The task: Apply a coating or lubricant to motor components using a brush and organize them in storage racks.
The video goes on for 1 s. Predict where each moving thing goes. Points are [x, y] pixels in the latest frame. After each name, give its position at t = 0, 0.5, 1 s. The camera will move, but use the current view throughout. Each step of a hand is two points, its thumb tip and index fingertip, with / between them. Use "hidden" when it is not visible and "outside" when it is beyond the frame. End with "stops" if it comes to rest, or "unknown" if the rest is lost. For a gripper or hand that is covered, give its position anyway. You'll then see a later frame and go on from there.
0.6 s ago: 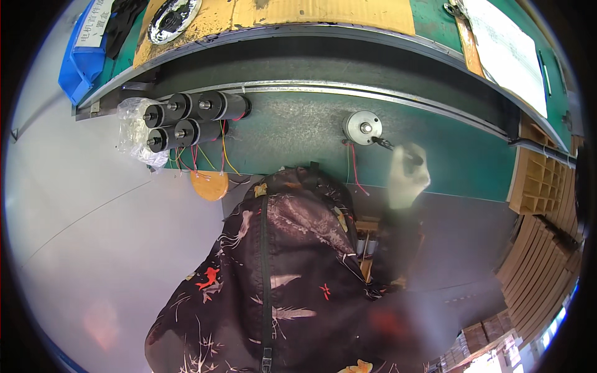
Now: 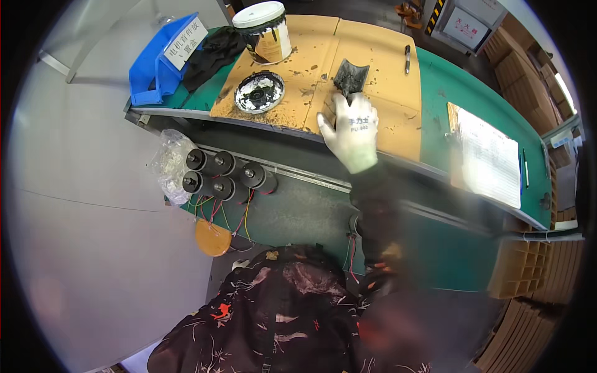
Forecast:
small black-handled brush: [348, 95] [329, 94] [329, 94]
cylindrical motor with wires: [355, 225] [355, 225] [342, 251]
right hand: [325, 116]/[340, 94] [370, 234]/[343, 228] [362, 235]/[360, 224]

